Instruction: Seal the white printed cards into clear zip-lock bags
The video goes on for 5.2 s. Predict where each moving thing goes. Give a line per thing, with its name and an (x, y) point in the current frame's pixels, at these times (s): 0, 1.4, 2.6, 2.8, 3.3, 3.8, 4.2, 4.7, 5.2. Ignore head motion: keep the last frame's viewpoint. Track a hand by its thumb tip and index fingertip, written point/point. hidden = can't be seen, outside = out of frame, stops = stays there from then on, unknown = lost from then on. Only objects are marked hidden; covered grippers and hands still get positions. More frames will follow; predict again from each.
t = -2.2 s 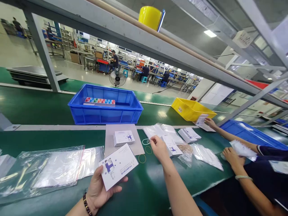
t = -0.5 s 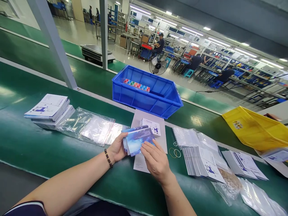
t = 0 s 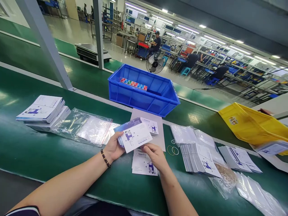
stack of white and blue printed cards: (132, 134) (133, 137) (135, 137) (135, 137) (133, 136) (135, 140) (135, 138) (133, 137) (134, 141)
white and blue printed card: hidden hidden (136, 137) (137, 137) (156, 164) hidden hidden hidden hidden
white and blue printed card: hidden hidden hidden hidden (134, 136) (138, 141) (148, 163) (148, 165) hidden
white and blue printed card: hidden hidden hidden hidden hidden hidden (136, 138) (164, 151) hidden
white and blue printed card: hidden hidden hidden hidden hidden hidden hidden (134, 137) (137, 143)
left hand: (126, 132)/(130, 127) (126, 132)/(131, 129) (123, 128)/(132, 130) (126, 131)/(131, 131) (123, 127)/(133, 129) (130, 135)/(135, 133) (126, 130)/(131, 131) (122, 127)/(134, 130) (130, 136)/(135, 133)
right hand: (144, 146)/(141, 150) (143, 147)/(141, 152) (157, 155)/(149, 152) (143, 148)/(140, 153) (161, 150)/(156, 149) (143, 151)/(135, 149) (155, 154)/(149, 152) (167, 145)/(163, 142) (142, 153)/(134, 150)

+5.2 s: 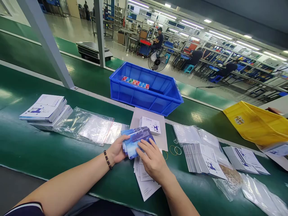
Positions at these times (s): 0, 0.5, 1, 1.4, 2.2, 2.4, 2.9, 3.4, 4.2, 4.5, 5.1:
stack of white and blue printed cards: (136, 140) (136, 141) (133, 134) (135, 136) (135, 137) (132, 136) (135, 137) (136, 139) (133, 137) (135, 137) (135, 139)
white and blue printed card: (140, 143) (145, 151) (148, 166) hidden hidden hidden hidden hidden hidden hidden hidden
white and blue printed card: hidden (137, 143) (139, 140) (159, 159) hidden hidden hidden hidden hidden hidden hidden
white and blue printed card: hidden hidden hidden hidden (137, 137) (140, 140) (152, 161) hidden hidden hidden hidden
white and blue printed card: hidden hidden hidden hidden hidden hidden (135, 137) (147, 155) (150, 164) hidden hidden
white and blue printed card: hidden hidden hidden hidden hidden hidden hidden (137, 139) (141, 142) (164, 152) hidden
white and blue printed card: hidden hidden hidden hidden hidden hidden hidden hidden hidden (136, 137) (141, 146)
left hand: (132, 135)/(137, 132) (132, 136)/(136, 134) (130, 133)/(133, 131) (125, 126)/(134, 129) (126, 128)/(133, 130) (130, 134)/(134, 132) (127, 127)/(136, 130) (130, 131)/(135, 132) (132, 137)/(135, 134) (127, 128)/(136, 130) (133, 136)/(137, 135)
right hand: (144, 153)/(136, 150) (156, 157)/(147, 154) (147, 144)/(145, 151) (167, 148)/(161, 146) (153, 149)/(148, 149) (148, 143)/(146, 150) (160, 150)/(153, 149) (159, 158)/(152, 153) (149, 145)/(148, 152) (170, 144)/(166, 141) (146, 160)/(139, 156)

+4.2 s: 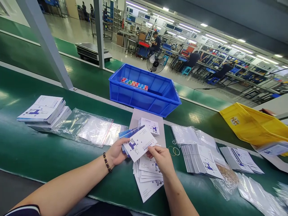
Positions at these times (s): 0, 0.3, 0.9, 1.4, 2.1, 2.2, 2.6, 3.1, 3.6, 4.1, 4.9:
white and blue printed card: (140, 143) (163, 153) hidden hidden hidden hidden hidden hidden hidden hidden hidden
white and blue printed card: hidden (136, 139) (140, 147) (149, 163) hidden hidden hidden hidden hidden hidden hidden
white and blue printed card: hidden hidden hidden hidden (137, 141) (137, 143) (154, 160) hidden hidden hidden hidden
white and blue printed card: hidden hidden hidden hidden hidden hidden (135, 139) (149, 144) hidden hidden hidden
white and blue printed card: hidden hidden hidden hidden hidden hidden hidden (132, 138) (138, 143) (155, 164) hidden
left hand: (131, 139)/(134, 135) (127, 129)/(135, 132) (132, 138)/(136, 136) (129, 134)/(135, 134) (130, 132)/(136, 133) (131, 135)/(136, 135) (125, 129)/(133, 131) (129, 135)/(134, 134) (131, 134)/(136, 134) (127, 131)/(135, 133) (129, 133)/(137, 134)
right hand: (148, 146)/(147, 153) (169, 145)/(164, 142) (145, 161)/(138, 157) (146, 146)/(146, 154) (145, 154)/(139, 150) (142, 154)/(135, 151) (163, 153)/(156, 149) (160, 144)/(157, 147) (145, 154)/(139, 150) (155, 151)/(150, 151) (149, 153)/(142, 149)

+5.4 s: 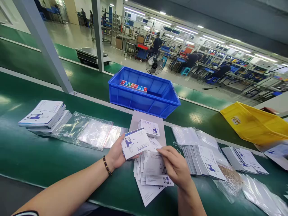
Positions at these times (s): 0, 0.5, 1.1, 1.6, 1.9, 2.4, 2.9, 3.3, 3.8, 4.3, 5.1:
stack of white and blue printed cards: (135, 143) (136, 142) (133, 141) (153, 174) (153, 174) (153, 170) (146, 195) outside outside outside (141, 175)
white and blue printed card: (154, 163) (156, 170) hidden hidden hidden hidden hidden hidden hidden hidden hidden
white and blue printed card: (136, 143) (158, 150) hidden hidden hidden hidden hidden hidden hidden hidden hidden
white and blue printed card: hidden (136, 141) (140, 151) (153, 168) hidden hidden hidden hidden hidden hidden hidden
white and blue printed card: hidden hidden (133, 141) (139, 144) (160, 151) hidden hidden hidden hidden hidden hidden
left hand: (128, 134)/(136, 135) (128, 135)/(137, 137) (131, 141)/(137, 140) (129, 137)/(139, 137) (135, 146)/(143, 146) (136, 188)/(138, 206) outside outside/(136, 203) outside/(132, 202) outside/(121, 203) (134, 178)/(135, 160)
right hand: (163, 156)/(154, 151) (166, 148)/(162, 149) (147, 162)/(138, 159) (150, 154)/(146, 155) (170, 148)/(164, 146) (149, 150)/(154, 139) (143, 173)/(148, 156) (135, 184)/(133, 174) (149, 199)/(152, 177) (123, 187)/(125, 172) (149, 191)/(149, 162)

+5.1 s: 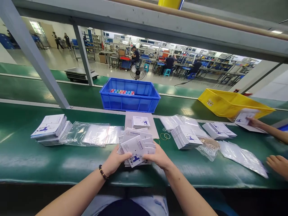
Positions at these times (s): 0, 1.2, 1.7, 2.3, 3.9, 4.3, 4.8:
stack of white and blue printed cards: (136, 149) (138, 145) (139, 149) (138, 147) (143, 117) stops
left hand: (132, 153)/(132, 144) (133, 146)/(130, 132) (131, 137)/(131, 134) (132, 140)/(132, 134) unknown
right hand: (143, 157)/(142, 141) (142, 150)/(149, 137) (151, 146)/(145, 144) (148, 143)/(148, 137) (145, 114)/(146, 116) (146, 116)/(145, 120) (147, 116)/(146, 119)

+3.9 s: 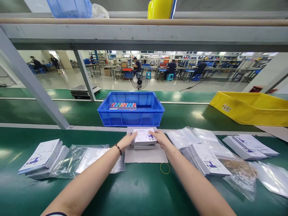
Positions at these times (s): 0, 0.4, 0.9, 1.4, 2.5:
stack of white and blue printed cards: (144, 137) (145, 138) (145, 138) (146, 146) (127, 208)
small stack of white printed cards: (144, 146) (145, 145) (146, 145) (148, 156) hidden
right hand: (147, 131)/(148, 134) (148, 134)/(148, 138) (150, 134)/(149, 136) (151, 144)/(148, 143) outside/(142, 179)

